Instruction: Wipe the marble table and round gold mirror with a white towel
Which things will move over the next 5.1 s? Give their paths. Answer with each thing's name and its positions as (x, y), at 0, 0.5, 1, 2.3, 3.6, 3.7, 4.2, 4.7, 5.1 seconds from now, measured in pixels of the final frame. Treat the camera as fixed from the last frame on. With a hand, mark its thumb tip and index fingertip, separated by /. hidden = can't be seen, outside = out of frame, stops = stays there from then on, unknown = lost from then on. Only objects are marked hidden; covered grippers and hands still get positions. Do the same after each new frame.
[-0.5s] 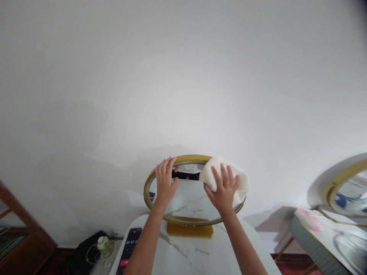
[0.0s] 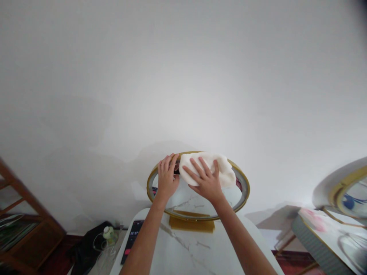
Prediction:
white towel: (207, 170) (222, 179) (206, 172) (222, 174) (222, 171) (217, 169) (207, 168) (225, 170) (225, 170)
left hand: (175, 174)/(178, 155) (174, 174)/(177, 155) (175, 172)/(176, 155) (174, 171)/(177, 155) (175, 171)/(176, 155) (175, 171)/(175, 155) (177, 169)/(175, 156) (174, 172)/(177, 155) (155, 184)/(149, 168)
right hand: (188, 182)/(185, 167) (205, 185)/(211, 172) (189, 182)/(186, 168) (204, 182)/(205, 167) (222, 169)/(226, 157) (215, 168)/(220, 154) (185, 169)/(191, 150) (212, 169)/(219, 153) (212, 172)/(219, 156)

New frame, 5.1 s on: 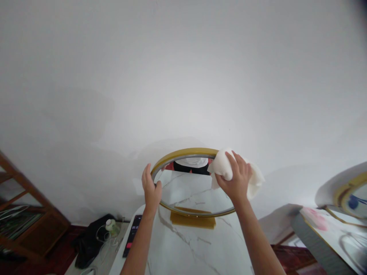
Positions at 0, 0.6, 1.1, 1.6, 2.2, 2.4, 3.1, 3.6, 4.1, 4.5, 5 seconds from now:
white towel: (232, 170) (192, 169) (180, 184) (177, 188) (176, 188) (176, 188) (178, 183) (178, 185) (182, 182) (186, 179) (185, 167)
left hand: (158, 181)/(152, 165) (155, 192)/(149, 180) (154, 194)/(149, 181) (154, 195)/(149, 181) (154, 197)/(149, 181) (152, 200)/(148, 181) (153, 198)/(149, 181) (151, 192)/(149, 177) (153, 186)/(152, 168) stops
right hand: (219, 170)/(227, 154) (178, 179)/(169, 164) (169, 194)/(156, 185) (163, 197)/(154, 188) (163, 196)/(153, 189) (162, 195)/(153, 187) (167, 190)/(157, 178) (169, 193)/(158, 180) (171, 189)/(162, 174) (173, 185)/(167, 169) (170, 177)/(160, 162)

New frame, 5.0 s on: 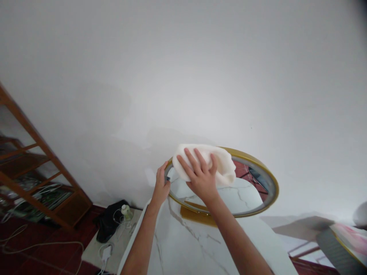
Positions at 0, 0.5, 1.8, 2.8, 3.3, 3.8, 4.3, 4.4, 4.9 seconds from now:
white towel: (204, 164) (195, 162) (189, 180) (187, 185) stops
left hand: (169, 179)/(167, 163) (171, 179)/(166, 164) (166, 187)/(163, 171) (164, 198)/(164, 181) stops
right hand: (188, 173)/(179, 158) (175, 176)/(169, 159) (178, 189)/(168, 180) (175, 192)/(166, 183) stops

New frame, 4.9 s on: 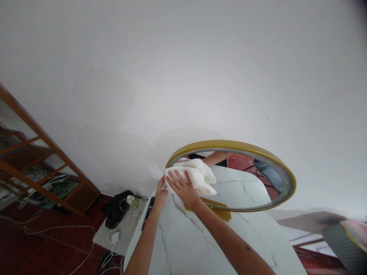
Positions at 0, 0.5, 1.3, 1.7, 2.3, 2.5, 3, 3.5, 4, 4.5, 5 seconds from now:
white towel: (189, 180) (188, 180) (197, 209) (218, 249) (219, 239) (206, 221) (224, 222) (201, 210) (231, 221) (212, 211) (206, 211)
left hand: (167, 192)/(165, 176) (167, 190)/(166, 177) (168, 189)/(166, 176) (167, 192)/(165, 178) (189, 203)/(189, 197) (187, 200)/(187, 198) (180, 198)/(183, 196) stops
right hand: (176, 188)/(167, 179) (175, 189)/(166, 180) (184, 217)/(176, 210) (208, 255)/(202, 229) (213, 236)/(210, 216) (196, 220)/(192, 204) (215, 221)/(205, 208) (191, 210)/(185, 200) (220, 219)/(211, 207) (204, 212)/(197, 200) (195, 209)/(187, 200)

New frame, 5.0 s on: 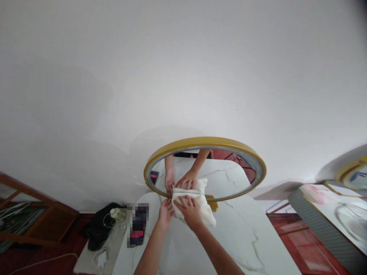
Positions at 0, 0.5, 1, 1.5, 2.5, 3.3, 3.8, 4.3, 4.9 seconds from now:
white towel: (193, 208) (201, 208) (208, 208) (212, 208) (215, 208) (216, 210) (235, 206) (275, 182) (273, 178)
left hand: (168, 200)/(171, 198) (168, 200)/(171, 197) (170, 199)/(171, 195) (171, 199)/(171, 195) (186, 199)/(187, 199) (185, 200)/(187, 200) (195, 210)/(197, 209) (258, 177)/(273, 159) (251, 166)/(264, 151)
right hand: (183, 209)/(174, 201) (192, 209)/(182, 200) (199, 209)/(189, 200) (204, 211)/(195, 200) (208, 212)/(200, 200) (207, 211)/(198, 201) (235, 212)/(236, 198) (265, 189)/(275, 177) (266, 185)/(272, 171)

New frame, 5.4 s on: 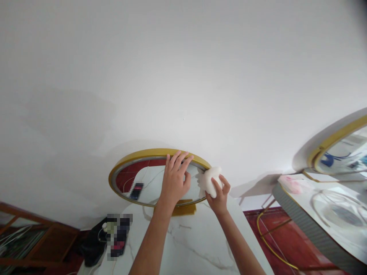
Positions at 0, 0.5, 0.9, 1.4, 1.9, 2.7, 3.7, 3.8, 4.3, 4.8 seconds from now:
white towel: (212, 182) (212, 183) (213, 185) (217, 198) (217, 199) (219, 216) (182, 256) (182, 257) (179, 272) (179, 273)
left hand: (185, 171)/(194, 157) (185, 172)/(193, 158) (186, 171)/(193, 158) (202, 179)/(206, 163) (209, 185)/(213, 169) (209, 184)/(213, 169) (182, 258)/(180, 239) (177, 256)/(177, 239) outside/(159, 255) outside/(173, 269)
right hand: (209, 188)/(211, 178) (205, 189)/(203, 182) (208, 192)/(207, 184) (211, 202)/(207, 191) (212, 204)/(207, 191) (210, 214)/(201, 200) (181, 247)/(181, 224) (183, 253)/(181, 228) outside/(184, 266) outside/(185, 267)

